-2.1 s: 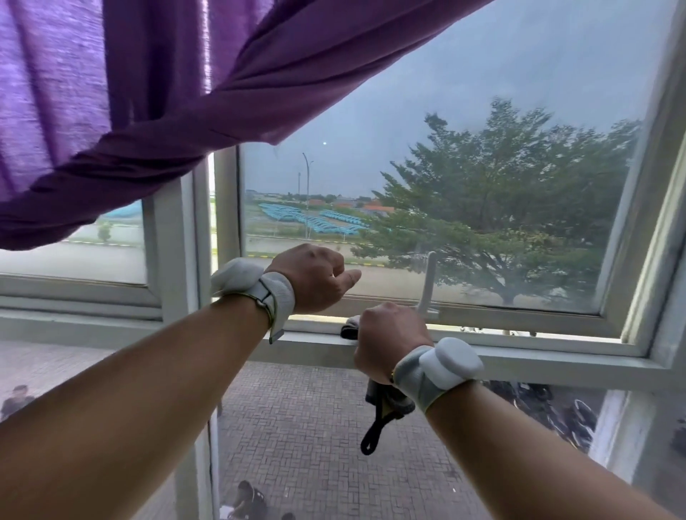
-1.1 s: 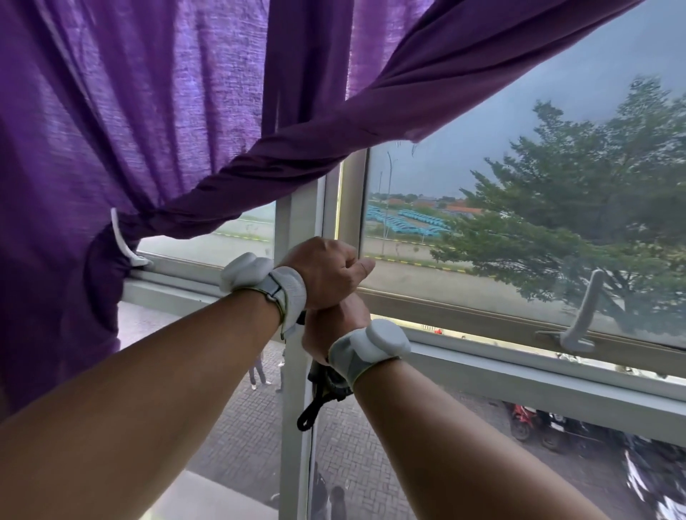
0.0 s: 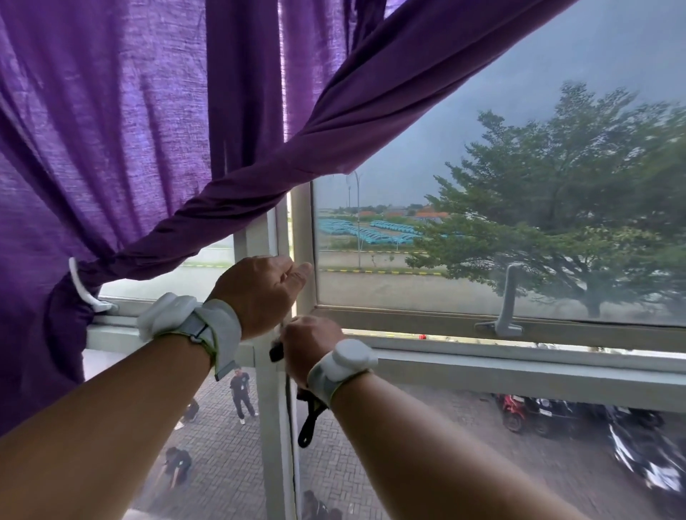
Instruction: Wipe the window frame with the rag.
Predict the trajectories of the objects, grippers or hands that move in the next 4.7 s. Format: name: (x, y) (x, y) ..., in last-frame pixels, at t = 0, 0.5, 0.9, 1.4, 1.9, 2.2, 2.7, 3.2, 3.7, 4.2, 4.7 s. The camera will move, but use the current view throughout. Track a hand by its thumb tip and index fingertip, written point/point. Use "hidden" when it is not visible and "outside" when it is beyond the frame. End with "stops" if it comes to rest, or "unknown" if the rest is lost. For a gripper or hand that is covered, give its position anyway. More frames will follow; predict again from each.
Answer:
grey and black rag: (309, 399) (324, 424) (461, 370) outside outside outside (661, 440) (497, 418) (354, 400) (294, 395) (454, 393)
left hand: (312, 263)/(292, 291) (368, 271)/(338, 296) (471, 256)/(442, 276) outside outside outside (656, 311)/(632, 316) (475, 273)/(467, 294) (378, 262)/(378, 285) (343, 264)/(344, 290) (499, 238)/(496, 266)
right hand: (276, 347)/(278, 344) (292, 345)/(291, 340) (465, 319)/(450, 308) outside outside outside (625, 374)/(603, 361) (464, 356)/(458, 349) (338, 344)/(340, 340) (281, 332)/(288, 322) (446, 339)/(443, 332)

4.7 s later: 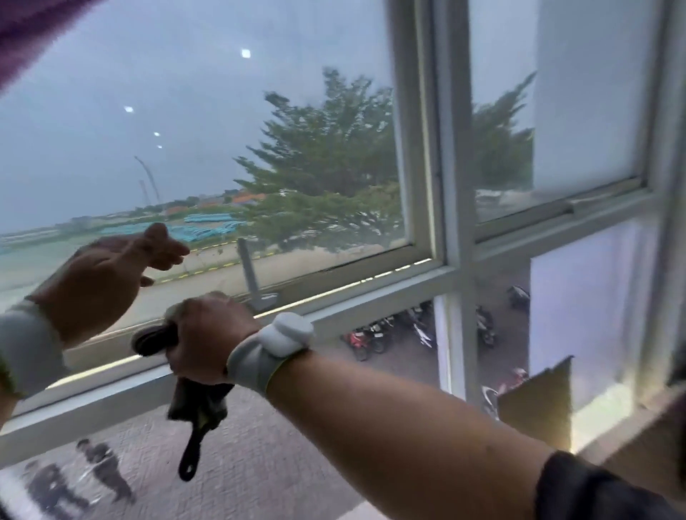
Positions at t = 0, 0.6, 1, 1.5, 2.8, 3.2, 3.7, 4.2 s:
grey and black rag: (197, 395) (452, 284) (452, 305) (323, 366) outside outside outside outside
left hand: (155, 216)/(196, 245) (392, 208)/(383, 228) (388, 219)/(381, 236) (290, 233)/(299, 259) outside outside outside outside
right hand: (172, 341)/(172, 334) (435, 243)/(431, 240) (434, 265)/(430, 262) (283, 322)/(279, 315) outside outside outside outside

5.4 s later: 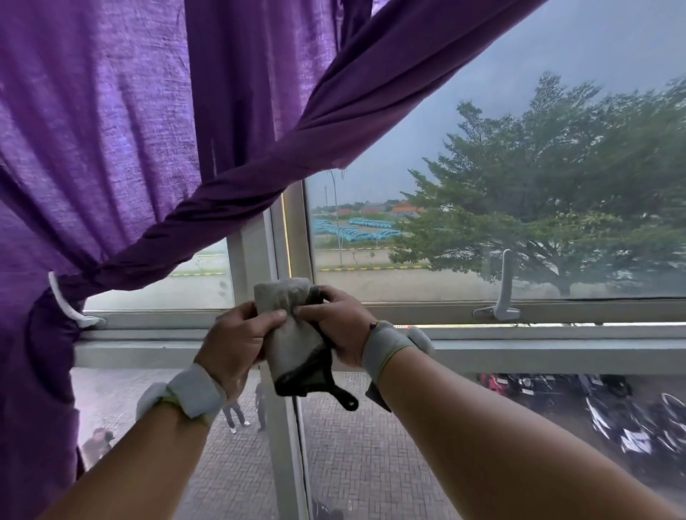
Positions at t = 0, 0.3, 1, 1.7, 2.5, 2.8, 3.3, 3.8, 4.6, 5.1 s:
grey and black rag: (294, 339) (294, 344) (286, 296) (305, 326) (414, 331) (517, 333) (646, 331) outside outside outside
left hand: (284, 314)/(287, 312) (299, 308)/(297, 306) (291, 304)/(278, 299) (283, 338)/(286, 336) (423, 339)/(422, 322) (519, 341)/(512, 332) (659, 341)/(647, 328) outside outside outside
right hand: (291, 312)/(292, 296) (278, 297)/(282, 307) (324, 279)/(329, 274) (365, 281)/(359, 296) (453, 267)/(433, 295) (545, 261)/(531, 309) outside/(662, 288) outside outside outside

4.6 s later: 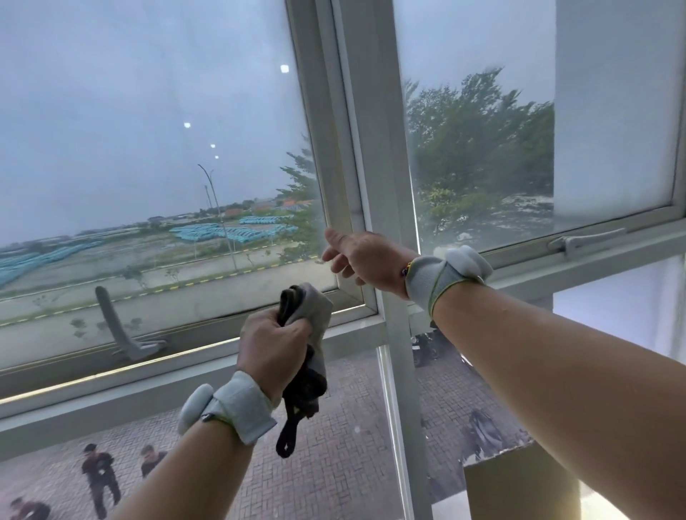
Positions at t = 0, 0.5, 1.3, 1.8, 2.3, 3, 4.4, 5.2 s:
grey and black rag: (307, 345) (380, 304) (365, 304) (358, 385) (388, 335) (363, 349) outside outside
left hand: (301, 325)/(309, 331) (377, 314)/(373, 312) (362, 306)/(359, 305) (355, 321)/(358, 327) (381, 323)/(385, 304) (259, 312)/(264, 304) outside outside
right hand: (325, 225)/(322, 262) (332, 227)/(329, 261) (327, 224)/(325, 258) (335, 248)/(350, 270) (371, 305)/(374, 305) (364, 329)/(370, 316) outside outside

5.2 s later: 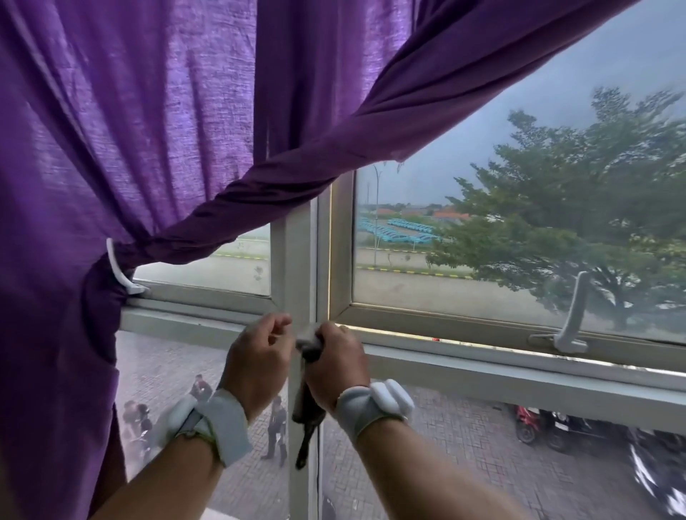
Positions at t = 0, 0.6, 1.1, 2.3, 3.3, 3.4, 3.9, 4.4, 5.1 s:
grey and black rag: (307, 386) (304, 352) (321, 354) outside (584, 424) (473, 401) (291, 353) (352, 371) (516, 388)
window sash with white lever handle: (573, 316) (573, 316) (573, 316) (573, 316) (573, 316) (573, 316) (573, 316) (567, 316) (553, 324)
left hand: (290, 332)/(298, 324) (305, 342)/(301, 339) (335, 363)/(322, 357) outside (567, 395)/(566, 388) (472, 379)/(471, 384) (299, 357)/(290, 366) (358, 375)/(350, 381) (526, 391)/(519, 389)
right hand: (312, 348)/(311, 342) (313, 340)/(314, 339) (410, 318)/(404, 327) outside outside outside (581, 342)/(575, 357) (562, 287)/(555, 257) (584, 292)/(559, 291)

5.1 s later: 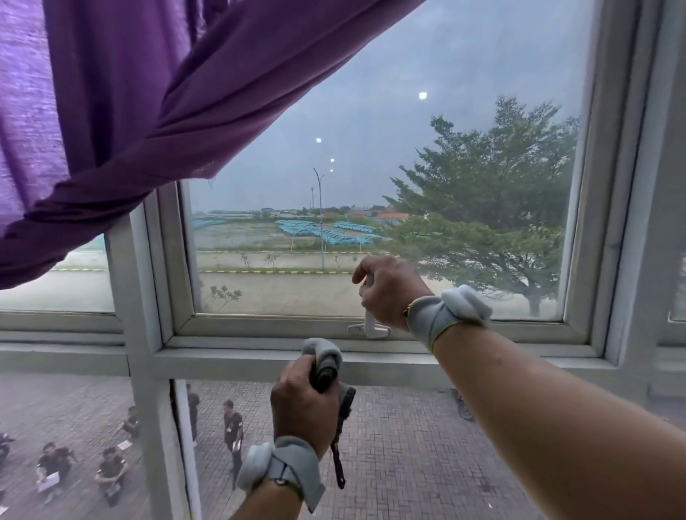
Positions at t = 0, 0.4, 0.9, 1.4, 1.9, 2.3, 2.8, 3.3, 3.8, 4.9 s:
grey and black rag: (326, 370) (331, 369) (413, 376) (582, 381) outside outside outside outside outside outside
window sash with white lever handle: (371, 311) (392, 337) (384, 336) (384, 336) hidden hidden hidden hidden hidden hidden
left hand: (334, 371)/(327, 371) (338, 375)/(330, 369) (422, 384)/(415, 374) (609, 383)/(580, 375) outside outside outside outside outside outside
right hand: (370, 282)/(356, 283) (410, 323)/(419, 334) (493, 325)/(492, 319) outside outside outside outside outside outside outside

